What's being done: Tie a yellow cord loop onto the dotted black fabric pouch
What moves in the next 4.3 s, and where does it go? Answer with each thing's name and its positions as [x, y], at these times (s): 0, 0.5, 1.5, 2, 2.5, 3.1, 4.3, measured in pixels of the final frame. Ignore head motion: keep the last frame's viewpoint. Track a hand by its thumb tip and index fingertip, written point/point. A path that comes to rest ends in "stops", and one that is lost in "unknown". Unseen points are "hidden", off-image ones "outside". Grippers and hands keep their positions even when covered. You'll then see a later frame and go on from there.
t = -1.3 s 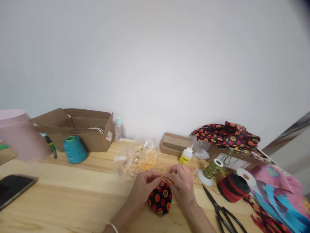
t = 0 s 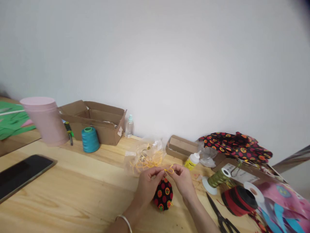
dotted black fabric pouch: [164, 195] [161, 195] [162, 194] [162, 194] [164, 195] [166, 193] [173, 203]
yellow cord loop: [169, 170] [165, 168] [169, 174] [166, 171] [171, 174] [177, 176] [177, 177]
left hand: [164, 171]/[167, 170] [162, 169]/[165, 169] [163, 172]/[169, 175] [163, 172]/[165, 173] [167, 175]/[171, 177] [173, 179]/[175, 179] [174, 178]/[174, 185]
right hand: [165, 168]/[168, 174] [164, 172]/[161, 174] [166, 174]/[167, 176] [165, 175]/[163, 175] [169, 178]/[167, 177] [174, 179]/[175, 182] [176, 179]/[174, 183]

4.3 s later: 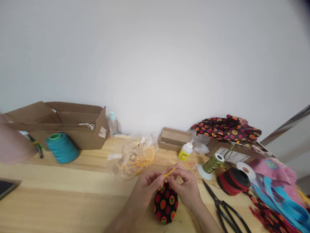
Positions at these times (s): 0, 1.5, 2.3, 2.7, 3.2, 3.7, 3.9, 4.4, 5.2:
dotted black fabric pouch: [166, 204] [161, 197] [163, 200] [164, 202] [166, 206] [166, 209] [165, 209] [162, 204] [161, 203]
yellow cord loop: [169, 173] [165, 175] [166, 179] [167, 180] [168, 181] [169, 181] [167, 183] [168, 181] [171, 171]
left hand: [165, 176]/[166, 183] [163, 175]/[165, 181] [165, 176]/[168, 181] [166, 178]/[169, 184] [168, 180]/[168, 186] [168, 180]/[169, 186] [167, 181]/[166, 186] [166, 180]/[165, 185] [161, 173]/[160, 180]
right hand: [168, 176]/[167, 180] [170, 175]/[166, 177] [170, 181]/[169, 183] [170, 181]/[170, 184] [170, 182]/[173, 185] [171, 183]/[172, 186] [171, 183]/[169, 188] [174, 184]/[174, 187] [188, 163]/[186, 163]

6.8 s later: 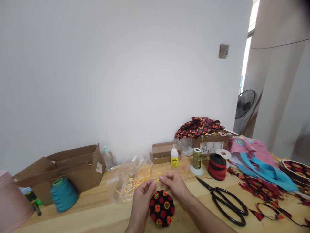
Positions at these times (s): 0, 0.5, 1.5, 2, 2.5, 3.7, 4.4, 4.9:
dotted black fabric pouch: [161, 208] [162, 208] [169, 214] [169, 214] [168, 214] [168, 218] stops
yellow cord loop: [157, 179] [154, 178] [164, 180] [163, 180] [163, 179] [158, 186] [155, 182] [153, 184]
left hand: [156, 182]/[157, 183] [152, 179]/[152, 183] [162, 185]/[164, 190] [161, 186]/[164, 190] [161, 185]/[163, 190] [161, 185]/[163, 192] [158, 184]/[161, 180] [155, 182]/[159, 181]
right hand: [161, 173]/[161, 179] [161, 174]/[163, 181] [164, 169]/[166, 171] [165, 170]/[166, 172] [165, 168]/[165, 171] [160, 180]/[155, 181] [157, 179]/[153, 178] [158, 183]/[151, 178]

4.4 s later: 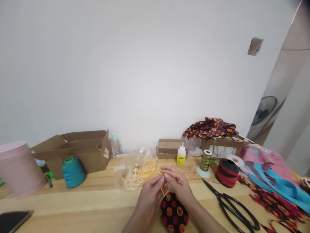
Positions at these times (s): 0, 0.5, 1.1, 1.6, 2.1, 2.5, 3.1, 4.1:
left hand: [165, 179]/[168, 175] [162, 177]/[166, 176] [162, 175]/[165, 179] [162, 175]/[164, 178] [163, 176]/[166, 182] [164, 176]/[166, 184] [165, 178]/[168, 183] [167, 179]/[169, 173]
right hand: [165, 174]/[160, 172] [165, 178]/[158, 171] [164, 179]/[157, 170] [166, 175]/[163, 176] [164, 178]/[162, 177] [167, 175]/[165, 178] [165, 176]/[165, 176] [166, 173]/[168, 172]

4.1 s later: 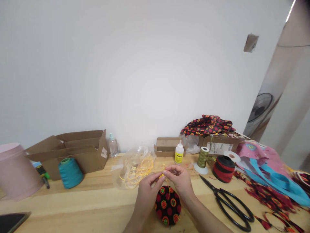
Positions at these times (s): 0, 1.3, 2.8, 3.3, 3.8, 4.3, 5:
dotted black fabric pouch: [168, 206] [167, 206] [168, 209] [169, 208] [162, 203] [165, 203] [163, 200]
left hand: [165, 177]/[167, 170] [162, 173]/[163, 183] [163, 176]/[165, 185] [164, 176]/[166, 185] [158, 172]/[159, 182] [166, 181]/[168, 188] [159, 173]/[160, 180]
right hand: [163, 171]/[166, 170] [165, 168]/[165, 167] [163, 175]/[164, 171] [163, 175]/[164, 171] [159, 182]/[157, 184] [166, 173]/[163, 175] [163, 174]/[162, 176]

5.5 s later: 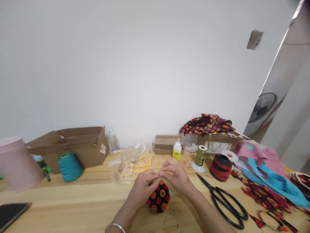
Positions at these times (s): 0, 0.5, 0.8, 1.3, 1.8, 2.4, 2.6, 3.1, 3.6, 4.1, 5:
yellow cord loop: [163, 174] [163, 174] [161, 172] [160, 171] [161, 173] [160, 175] [160, 175] [160, 174] [160, 176] [160, 175] [158, 168]
left hand: [161, 178]/[164, 185] [160, 175]/[162, 181] [155, 170]/[156, 178] [158, 172]/[157, 182] [160, 173]/[158, 184] [159, 175]/[158, 182] [159, 175]/[159, 180] [159, 174]/[160, 179] [159, 175]/[158, 181] [160, 176]/[158, 182] [156, 172]/[159, 178]
right hand: [159, 173]/[158, 175] [162, 168]/[160, 172] [161, 173]/[161, 174] [161, 168]/[161, 171] [162, 167]/[162, 171] [160, 167]/[161, 175] [161, 168]/[162, 171] [161, 167]/[162, 170] [160, 168]/[161, 169] [161, 167]/[161, 168] [159, 171]/[158, 175]

